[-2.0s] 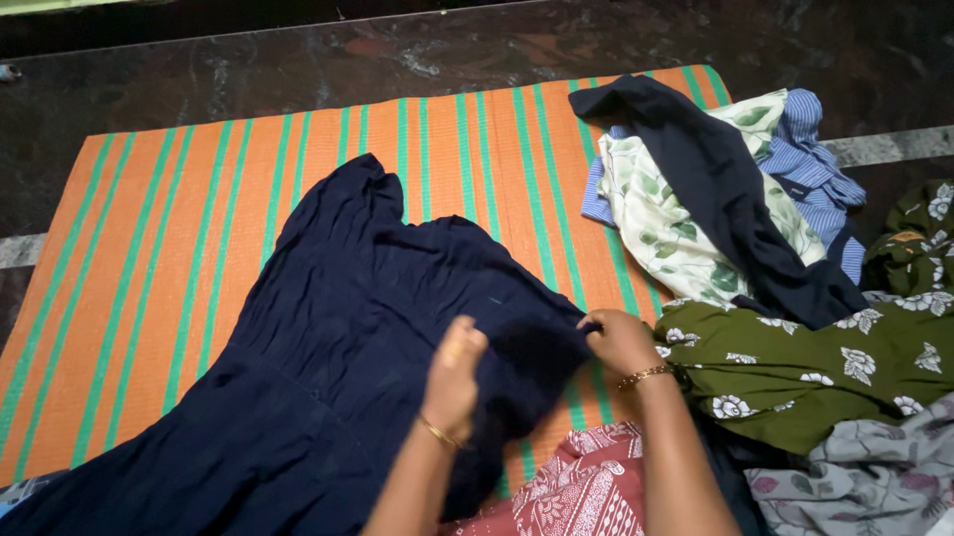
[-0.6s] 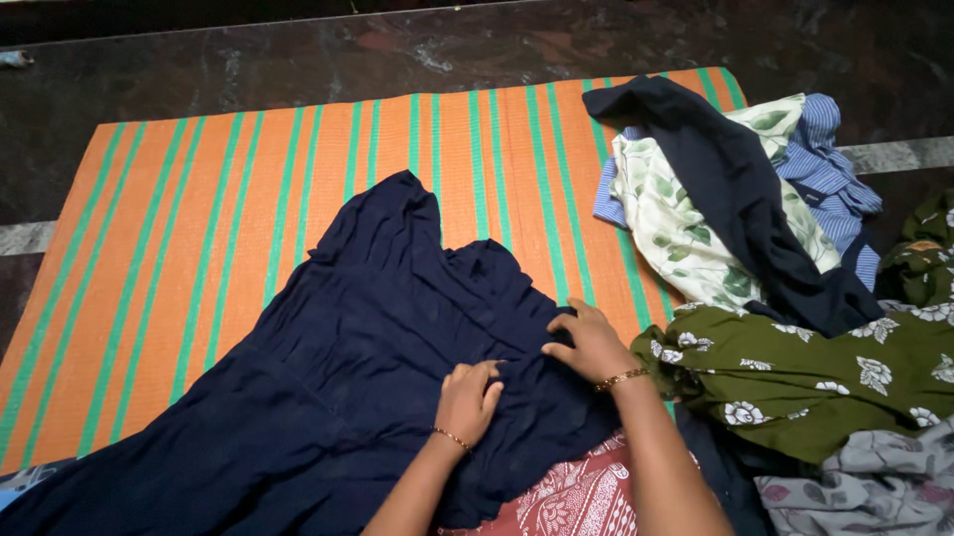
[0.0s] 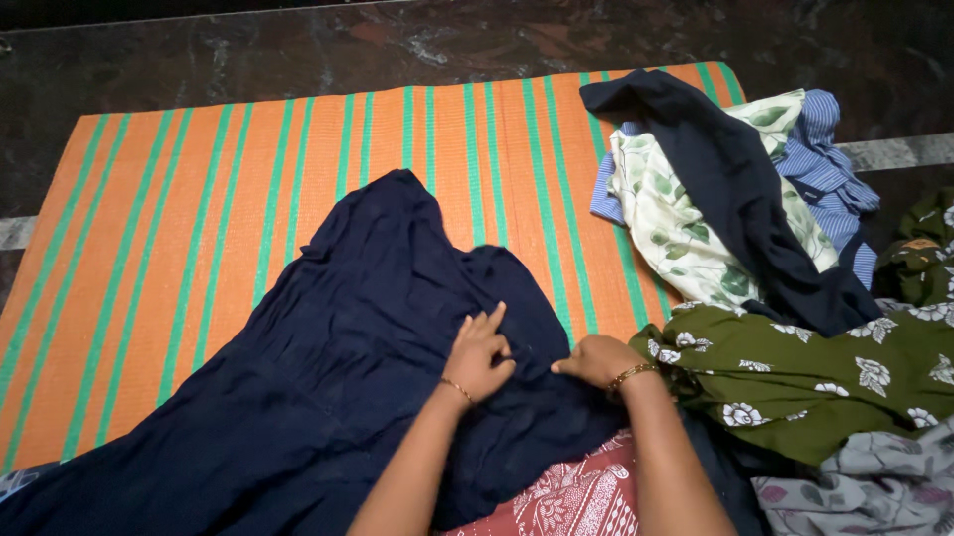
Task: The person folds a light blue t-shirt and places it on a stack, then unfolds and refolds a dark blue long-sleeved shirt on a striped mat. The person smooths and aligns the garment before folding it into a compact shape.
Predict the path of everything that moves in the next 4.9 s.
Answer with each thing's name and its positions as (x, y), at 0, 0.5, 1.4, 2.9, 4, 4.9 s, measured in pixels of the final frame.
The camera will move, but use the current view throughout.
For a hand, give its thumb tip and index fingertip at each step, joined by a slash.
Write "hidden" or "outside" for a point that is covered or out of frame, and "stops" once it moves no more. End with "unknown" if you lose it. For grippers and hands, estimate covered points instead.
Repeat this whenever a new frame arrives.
dark navy blue shirt: (343, 390) (352, 392) (333, 402) (344, 399) (329, 418) (297, 426)
left hand: (510, 365)/(500, 356) (504, 309)/(502, 297) (446, 245)/(440, 233) (480, 352)/(471, 326) (481, 386)/(485, 382) (373, 276)/(326, 254)
right hand: (556, 372)/(585, 377) (551, 392)/(583, 390) (572, 407)/(583, 389) (535, 356)/(536, 343) (512, 394)/(514, 379) (524, 427)/(520, 419)

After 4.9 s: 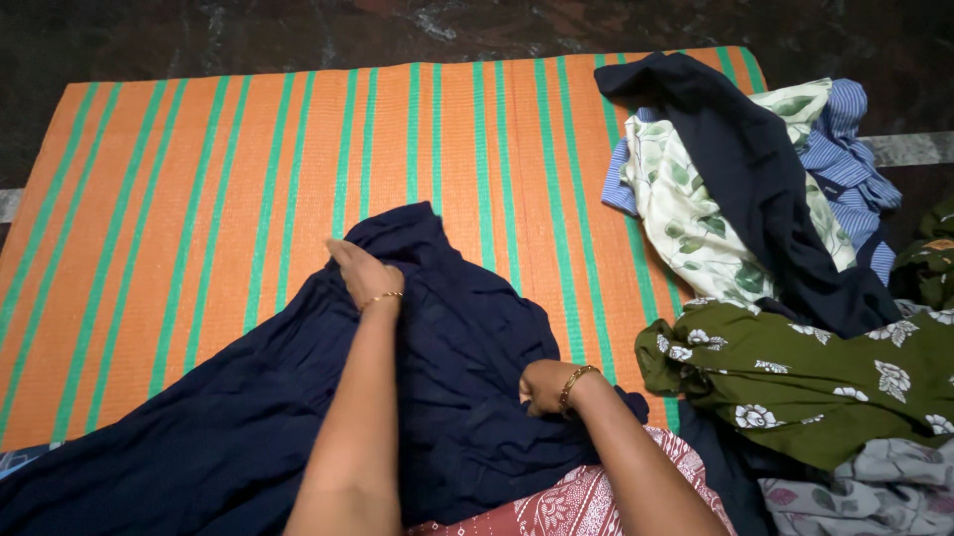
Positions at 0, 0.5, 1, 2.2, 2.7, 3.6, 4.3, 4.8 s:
dark navy blue shirt: (306, 409) (312, 417) (378, 413) (361, 413) (368, 410) (361, 395) (317, 390) (328, 395)
left hand: (383, 258)/(335, 235) (410, 266)/(390, 258) (388, 242)/(383, 238) (372, 266)/(359, 245) (370, 214)/(352, 208) (370, 196)/(349, 180) (459, 235)/(439, 200) (487, 314)/(490, 293)
right hand: (535, 416)/(531, 408) (534, 415)/(530, 406) (539, 415)/(534, 405) (522, 395)/(528, 381) (524, 396)/(534, 382) (531, 384)/(532, 369) (538, 375)/(543, 360) (530, 367)/(538, 354)

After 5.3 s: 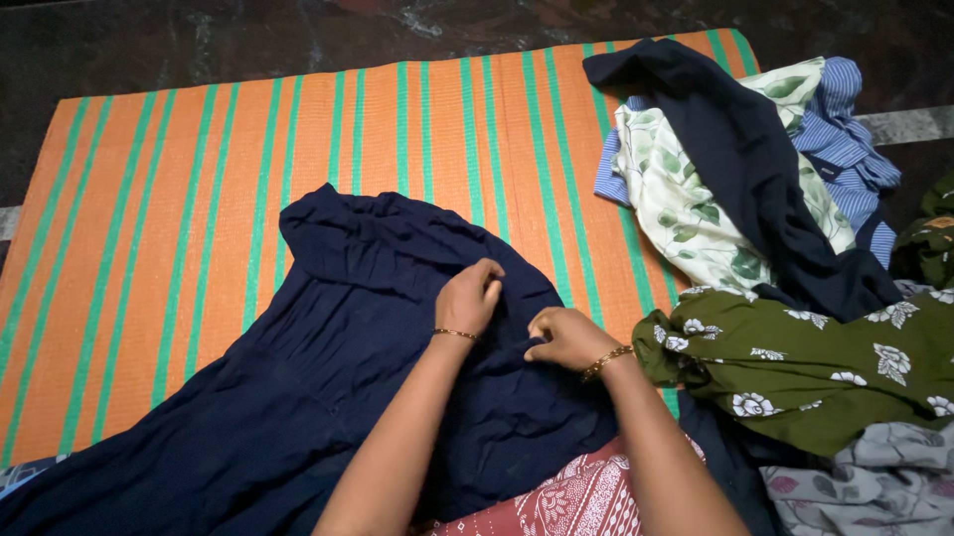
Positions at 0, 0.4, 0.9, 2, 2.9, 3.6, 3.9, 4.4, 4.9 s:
dark navy blue shirt: (328, 395) (332, 393) (328, 397) (347, 422) (362, 445) (395, 434) (383, 438) (383, 428) (346, 425)
left hand: (499, 283)/(500, 271) (507, 301)/(487, 250) (484, 316)/(476, 298) (492, 397)/(501, 376) (516, 443)/(503, 437) (400, 280)/(404, 259) (387, 293)/(382, 288) (401, 213)/(390, 201) (544, 280)/(540, 266)
right hand: (530, 358)/(540, 339) (561, 303)/(572, 298) (530, 319)/(538, 309) (504, 343)/(515, 331) (485, 384)/(491, 365) (497, 368)/(507, 354) (496, 369)/(506, 357) (491, 360)/(497, 347) (546, 292)/(550, 285)

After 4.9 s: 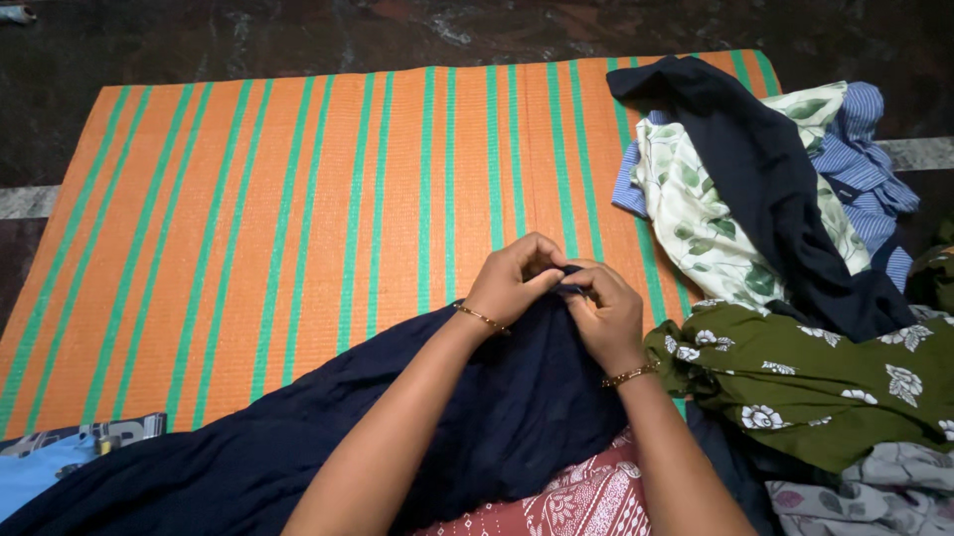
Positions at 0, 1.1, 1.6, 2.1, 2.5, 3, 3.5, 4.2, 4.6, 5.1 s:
dark navy blue shirt: (365, 409) (365, 426) (380, 411) (377, 423) (387, 416) (390, 417) (388, 419) (393, 417) (401, 418) (401, 446)
left hand: (563, 274)/(559, 261) (480, 464)/(462, 425) (411, 475)/(415, 437) (284, 434)/(283, 418) (309, 416)/(302, 391) (317, 402)/(297, 369) (307, 375)/(289, 362) (247, 387)/(237, 380) (260, 430)/(256, 415) (359, 427)/(352, 409)
right hand: (565, 287)/(569, 280) (640, 250)/(648, 249) (661, 251)/(670, 253) (665, 258)/(677, 260) (667, 260)/(677, 264) (657, 265)/(669, 266) (660, 270)/(671, 272) (681, 269)/(692, 269) (692, 268)/(704, 265) (465, 388)/(489, 319)

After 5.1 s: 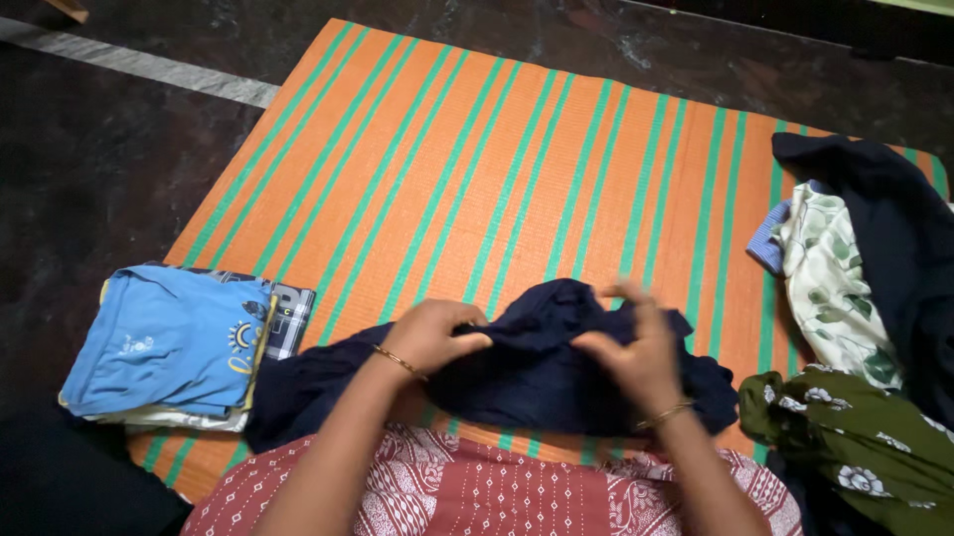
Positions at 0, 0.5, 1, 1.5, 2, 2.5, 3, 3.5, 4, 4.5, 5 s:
dark navy blue shirt: (514, 369) (533, 389) (615, 368) (621, 373) (616, 370) (601, 337) (537, 363) (561, 359) (571, 386) (560, 364) (475, 327)
left hand: (486, 341)/(480, 327) (460, 387)/(471, 344) (441, 376)/(454, 349) (487, 400)/(494, 382) (498, 350)/(496, 336) (406, 274)/(405, 263) (317, 305)/(286, 269) (357, 321)/(361, 310) (543, 385)/(550, 334) (475, 296)/(471, 288) (185, 259)/(197, 252)
right hand: (581, 340)/(620, 288) (586, 336)/(583, 326) (744, 321)/(744, 315) (753, 322)/(755, 315) (730, 330)/(731, 323) (722, 325)/(731, 317) (654, 341)/(652, 334) (628, 352)/(627, 342) (570, 372)/(570, 360) (621, 350)/(641, 313) (704, 428)/(702, 364)

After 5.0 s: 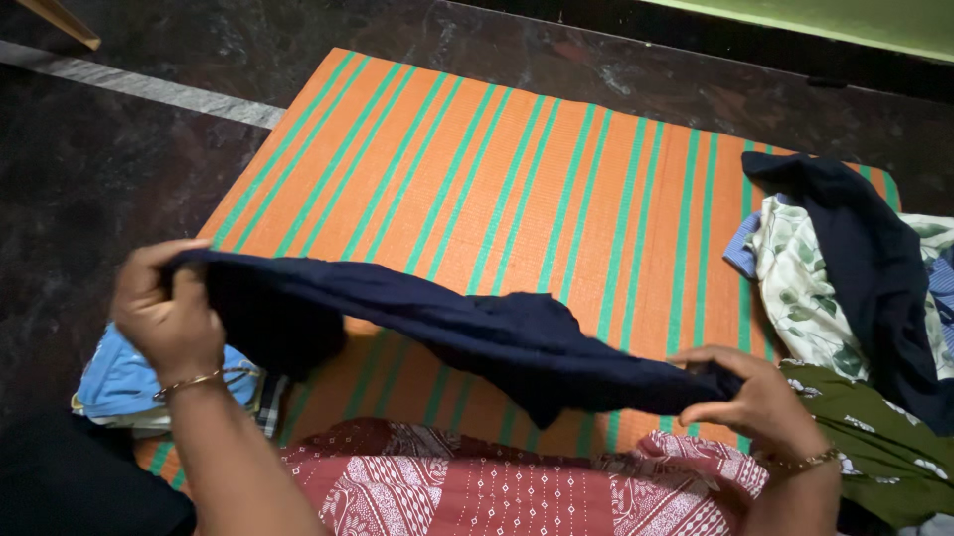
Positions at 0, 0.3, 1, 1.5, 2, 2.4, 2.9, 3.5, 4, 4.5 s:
dark navy blue shirt: (470, 331) (443, 389) (527, 197) (499, 286) (506, 301) (500, 303) (499, 302) (495, 309) stops
left hand: (190, 264)/(203, 257) (21, 371)/(46, 365) (266, 167)/(265, 171) (368, 341)/(366, 328) (363, 349)/(360, 341) (369, 354)/(371, 347) (368, 353)/(369, 344) (458, 343)/(447, 319) (526, 409)/(530, 344) (544, 418)/(536, 343)
right hand: (683, 425)/(679, 365) (797, 450)/(801, 421) (844, 253)/(828, 222) (687, 383)/(678, 371) (678, 435)/(676, 419) (670, 413)/(663, 404) (599, 354)/(614, 325) (623, 324)/(631, 312) (678, 347)/(692, 336) (615, 251)/(621, 234)

